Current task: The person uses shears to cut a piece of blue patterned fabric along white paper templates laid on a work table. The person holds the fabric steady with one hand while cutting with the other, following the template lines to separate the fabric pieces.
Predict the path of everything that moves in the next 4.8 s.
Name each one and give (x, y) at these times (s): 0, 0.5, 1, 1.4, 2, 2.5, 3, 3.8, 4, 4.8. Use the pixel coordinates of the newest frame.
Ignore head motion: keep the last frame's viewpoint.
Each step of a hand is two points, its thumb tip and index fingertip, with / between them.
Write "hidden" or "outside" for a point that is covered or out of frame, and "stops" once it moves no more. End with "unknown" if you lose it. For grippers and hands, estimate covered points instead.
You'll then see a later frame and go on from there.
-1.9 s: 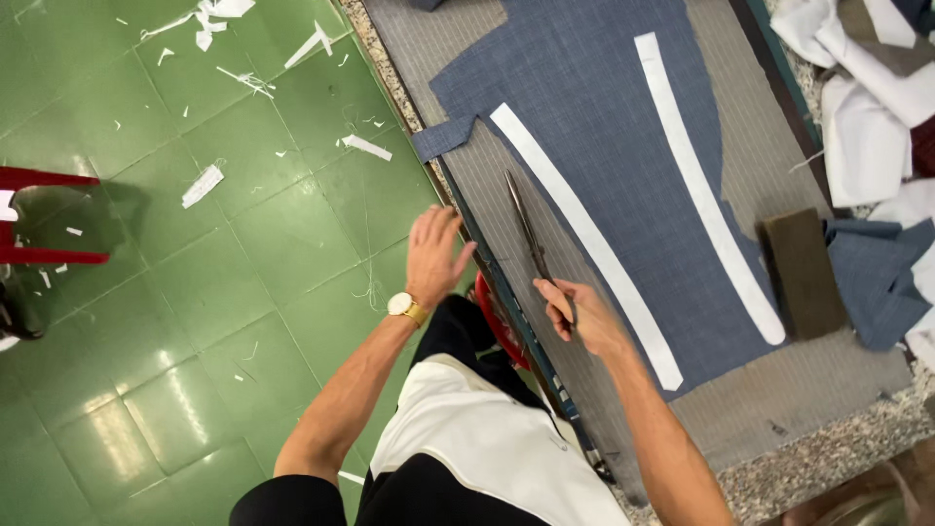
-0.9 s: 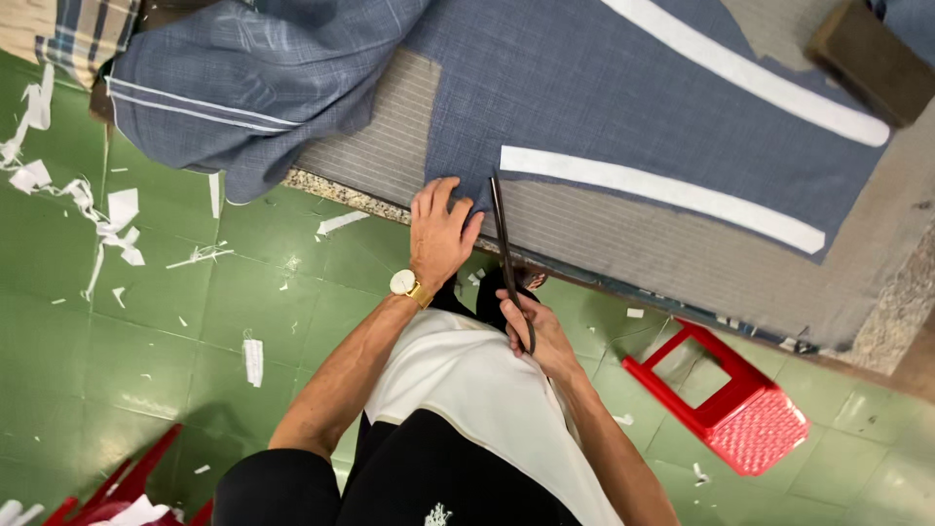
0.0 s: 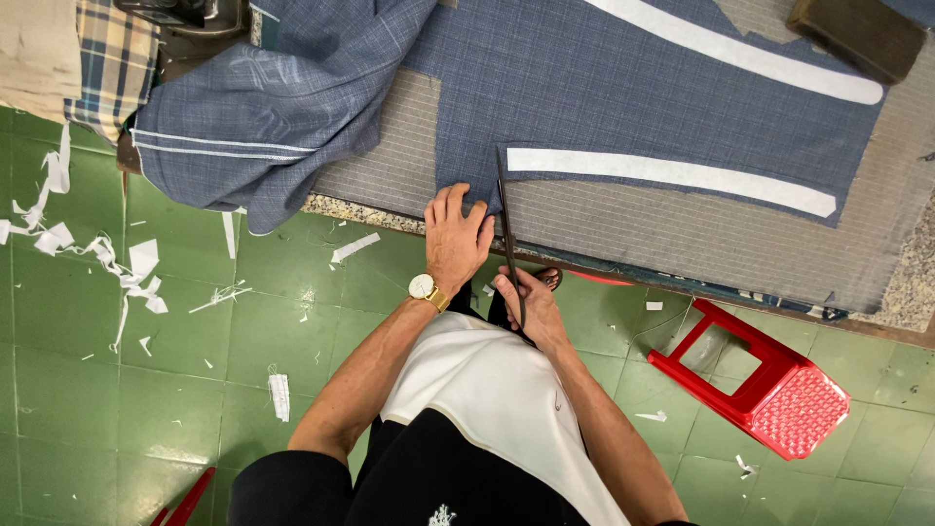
large dark tailor's shears: (508, 245) (506, 237) (502, 233) (507, 239) (648, 280) (870, 224) (840, 190) (864, 189) (872, 115) outside
dark rectangular weight block: (859, 34) (859, 34) (859, 34) (859, 34) (859, 34) (859, 34) (859, 34) (859, 34) (859, 34) outside
left hand: (492, 215)/(481, 205) (490, 215)/(481, 205) (491, 216)/(483, 206) (492, 214)/(482, 206) (536, 208)/(521, 175) (687, 209)/(679, 168) (682, 211)/(676, 166) (664, 160)/(645, 119) (684, 147)/(665, 109) (806, 193)/(774, 161)
right hand: (496, 278)/(499, 275) (491, 270)/(495, 270) (484, 266)/(489, 267) (495, 270)/(490, 277) (649, 324)/(624, 314) (840, 267)/(852, 258) (822, 229)/(846, 221) (839, 226)/(855, 219) (858, 166)/(874, 156) (887, 36)/(909, 4)

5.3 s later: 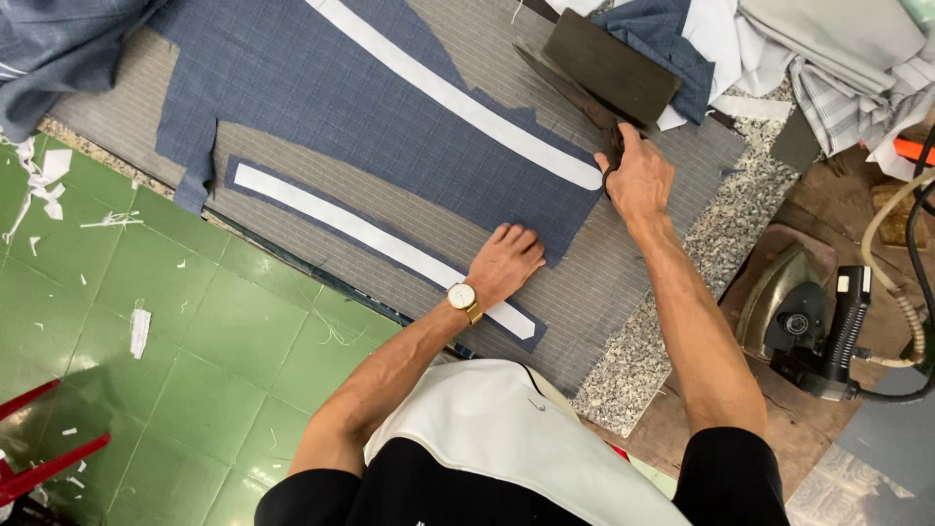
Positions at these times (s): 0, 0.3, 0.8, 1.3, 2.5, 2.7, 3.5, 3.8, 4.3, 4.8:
large dark tailor's shears: (592, 111) (591, 117) (589, 139) (585, 130) (597, 153) (608, 178) (702, 305) (694, 283) (687, 266) (689, 260)
large blue checked fabric piece: (365, 110) (368, 117) (367, 118) (369, 120) (373, 130) (380, 137) (388, 143) stops
left hand: (551, 262)/(537, 253) (551, 255)/(537, 258) (548, 269)/(534, 275) (547, 278)/(532, 259) (552, 290)/(536, 293) (562, 317)/(540, 303) (552, 256)/(552, 220) (555, 256)/(550, 231) stops
right hand: (598, 157)/(622, 128) (597, 160)/(622, 134) (598, 187)/(622, 159) (591, 177)/(616, 153) (604, 206)/(618, 180) (610, 225)/(629, 202) (726, 345)/(717, 329) (715, 321)/(714, 298) (704, 303)/(703, 278) (704, 296)/(702, 277)

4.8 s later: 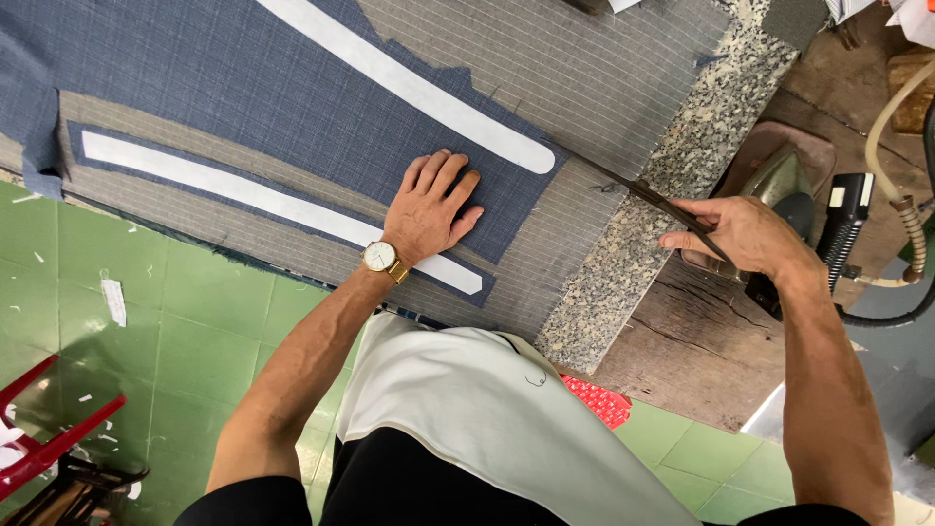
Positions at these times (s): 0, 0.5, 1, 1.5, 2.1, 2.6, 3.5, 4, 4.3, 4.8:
large dark tailor's shears: (646, 194) (645, 193) (632, 188) (630, 186) (617, 184) (595, 170) (565, 162) (547, 151) (528, 140) (513, 132)
right hand: (660, 240)/(663, 212) (659, 237)/(664, 207) (644, 232)/(658, 197) (639, 230)/(658, 197) (630, 225)/(646, 193) (610, 217)/(629, 187) (579, 219)/(591, 198) (566, 202)/(574, 188) (539, 199)/(564, 179) (530, 192)/(550, 174)

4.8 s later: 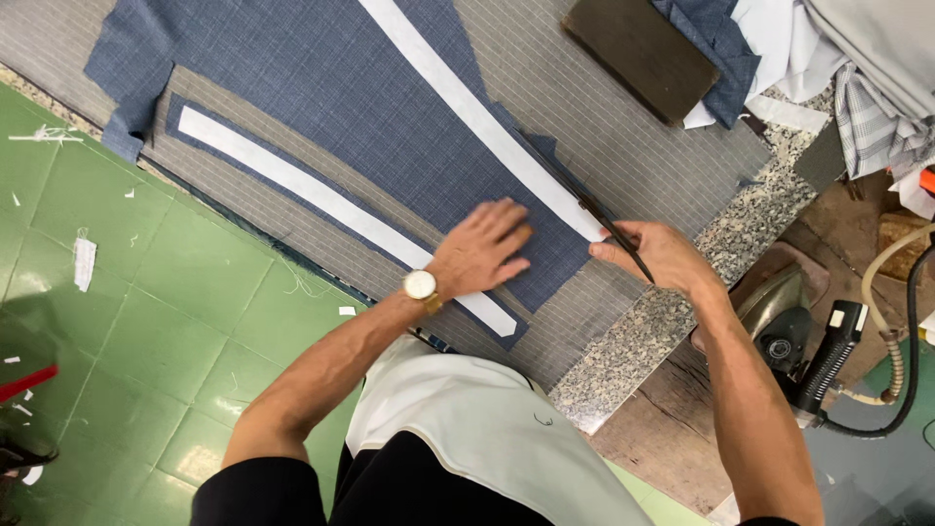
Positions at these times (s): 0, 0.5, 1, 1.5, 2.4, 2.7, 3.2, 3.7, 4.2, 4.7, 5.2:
large dark tailor's shears: (587, 203) (569, 184) (550, 173) (534, 161) (522, 148) (510, 130) (500, 122) (482, 104) (460, 77) (444, 59) (433, 49)
left hand: (533, 265)/(531, 230) (405, 166)/(388, 136) (402, 166)/(387, 136) stops
right hand: (596, 258)/(608, 244) (577, 236)/(587, 223) (550, 225)/(569, 214) (535, 210)/(552, 201) (520, 196)/(542, 188) (504, 176)/(531, 170) (496, 167)/(523, 167) (483, 145)/(502, 159) (454, 117)/(485, 134) (437, 101)/(466, 116) (427, 83)/(459, 109)

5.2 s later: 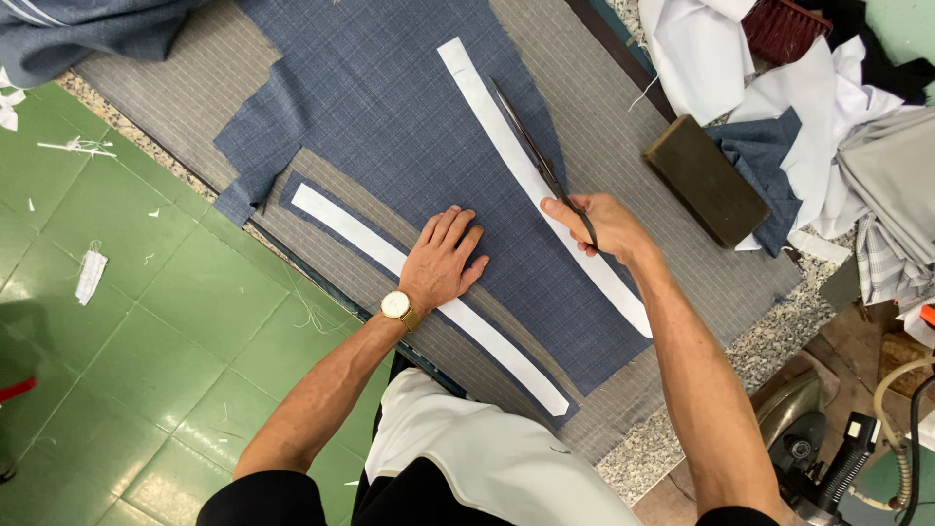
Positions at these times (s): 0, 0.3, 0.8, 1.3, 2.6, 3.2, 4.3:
large dark tailor's shears: (548, 171) (534, 150) (532, 149) (611, 275) (675, 501) (695, 434) (707, 405)
large blue checked fabric piece: (435, 158) (435, 158) (435, 158) (435, 158) (435, 158) (435, 158) (436, 205)
left hand: (490, 258)/(482, 227) (489, 257)/(481, 227) (491, 257)/(481, 227) (505, 254)/(495, 223) (653, 307)/(647, 291) (645, 402)/(641, 372) (624, 401)/(628, 373)
right hand: (544, 202)/(557, 218) (528, 181)/(545, 198) (527, 184)/(539, 195) (615, 319)/(613, 337) outside/(662, 518) (700, 492)/(694, 455) (727, 454)/(717, 414)

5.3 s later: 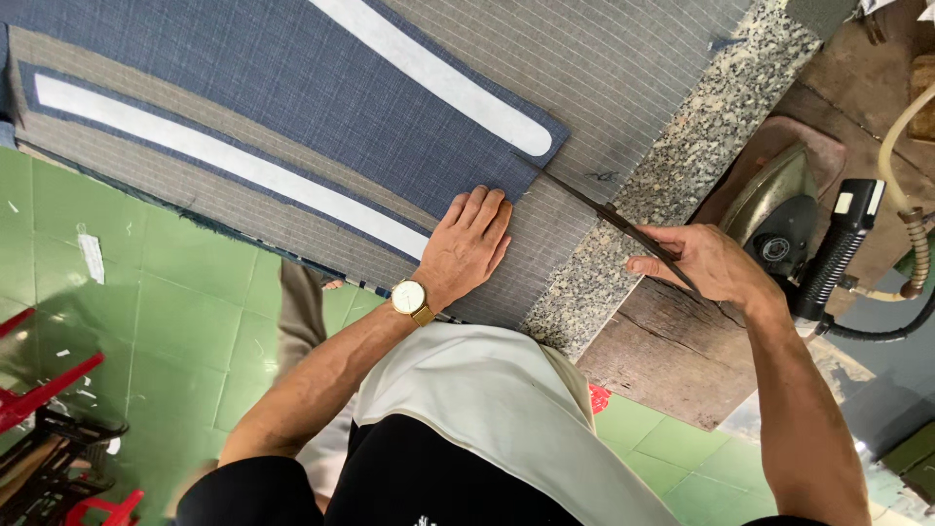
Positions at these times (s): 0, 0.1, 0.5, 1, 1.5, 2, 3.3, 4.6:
large dark tailor's shears: (612, 216) (611, 215) (612, 213) (594, 202) (589, 202) (563, 191) (530, 171) (478, 144)
large blue checked fabric piece: (270, 73) (270, 76) (268, 75) (269, 70) (271, 66) (278, 72) (279, 64) (265, 51)
right hand: (630, 266)/(627, 231) (630, 266)/(630, 227) (627, 259)/(639, 227) (611, 248)/(618, 221) (607, 256)/(609, 228) (578, 245)/(586, 219) (553, 225)/(562, 210) (487, 185)/(507, 182)

